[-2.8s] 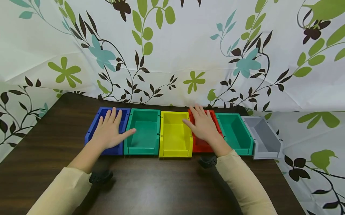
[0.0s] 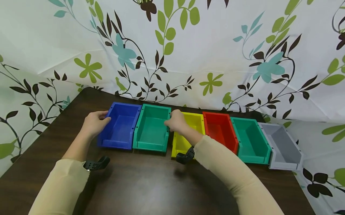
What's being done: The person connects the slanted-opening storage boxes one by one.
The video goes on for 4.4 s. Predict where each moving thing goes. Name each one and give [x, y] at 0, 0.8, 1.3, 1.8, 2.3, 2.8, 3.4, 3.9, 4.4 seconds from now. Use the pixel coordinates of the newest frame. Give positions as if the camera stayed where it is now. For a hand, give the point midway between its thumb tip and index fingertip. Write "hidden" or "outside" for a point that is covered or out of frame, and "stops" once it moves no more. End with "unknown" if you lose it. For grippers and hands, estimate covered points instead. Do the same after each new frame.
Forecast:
right hand: [166, 123] [169, 118] [167, 115] [165, 115] [138, 111] unknown

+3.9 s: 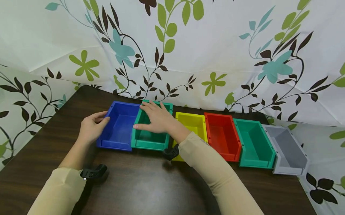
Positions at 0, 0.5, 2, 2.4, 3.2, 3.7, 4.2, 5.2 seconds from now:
yellow storage bin: [191, 135] [191, 135] [191, 135] [191, 135] [191, 135] [191, 135] [185, 137] [182, 135]
left hand: [104, 115] [103, 115] [103, 114] [112, 112] [136, 116] [135, 117] [133, 118] [131, 118]

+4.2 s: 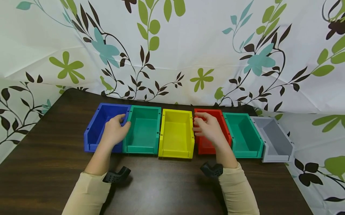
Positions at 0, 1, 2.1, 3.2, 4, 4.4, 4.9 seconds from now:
yellow storage bin: [177, 134] [173, 132] [183, 125] [183, 126] [182, 127] [178, 126] [181, 127]
right hand: [194, 115] [186, 123] [197, 117] [198, 116] [197, 117] [192, 117] [165, 124]

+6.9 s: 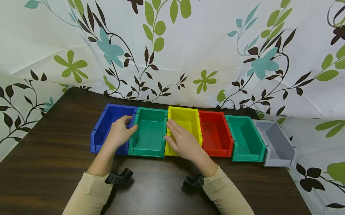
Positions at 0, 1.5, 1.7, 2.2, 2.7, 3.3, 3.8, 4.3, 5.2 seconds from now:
blue storage bin: [111, 128] [111, 128] [110, 128] [104, 127] [98, 127] [91, 128] stops
green storage bin: [148, 132] [148, 132] [147, 132] [141, 131] [135, 130] [127, 131] stops
yellow storage bin: [183, 131] [182, 135] [180, 134] [175, 133] [168, 132] [160, 132] stops
red storage bin: [216, 134] [216, 134] [216, 134] [215, 134] [214, 134] [196, 130] [195, 130] [195, 130] [198, 126]
left hand: [131, 121] [130, 121] [127, 120] [121, 119] [116, 118] [108, 116] [140, 120] stops
right hand: [164, 131] [175, 128] [191, 122] [219, 118] [220, 117] [208, 117] [205, 124] [206, 123] [210, 118]

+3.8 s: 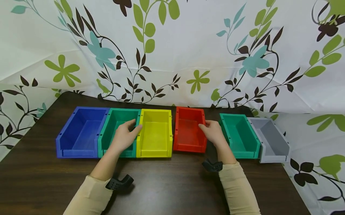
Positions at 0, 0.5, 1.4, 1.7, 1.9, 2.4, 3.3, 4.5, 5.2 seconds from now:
right hand: [200, 123] [201, 123] [204, 117] [203, 117] [203, 118] [202, 118] [203, 114] [176, 126] [175, 127]

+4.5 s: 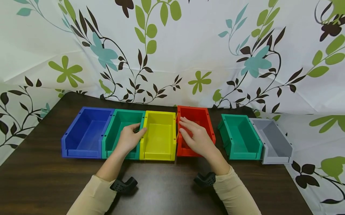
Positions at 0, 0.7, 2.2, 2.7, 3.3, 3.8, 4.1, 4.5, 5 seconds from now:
blue storage bin: [88, 133] [88, 133] [88, 133] [87, 133] [79, 131] [72, 130] [69, 129] [63, 129] [61, 127]
green storage bin: [123, 134] [123, 134] [123, 134] [121, 134] [113, 132] [107, 130] [103, 130] [98, 130] [96, 129]
yellow storage bin: [158, 136] [158, 136] [158, 136] [157, 135] [148, 134] [142, 132] [139, 131] [134, 131] [133, 132]
red storage bin: [195, 131] [195, 132] [192, 137] [191, 136] [182, 135] [176, 133] [173, 132] [167, 132] [165, 134]
green storage bin: [241, 137] [241, 137] [241, 137] [241, 137] [238, 136] [237, 136] [229, 133] [212, 132] [205, 132]
left hand: [140, 126] [140, 126] [140, 126] [138, 125] [129, 123] [123, 121] [119, 120] [114, 119] [120, 118]
right hand: [177, 127] [177, 127] [173, 134] [201, 120] [245, 122] [241, 122] [232, 121] [218, 120] [217, 121]

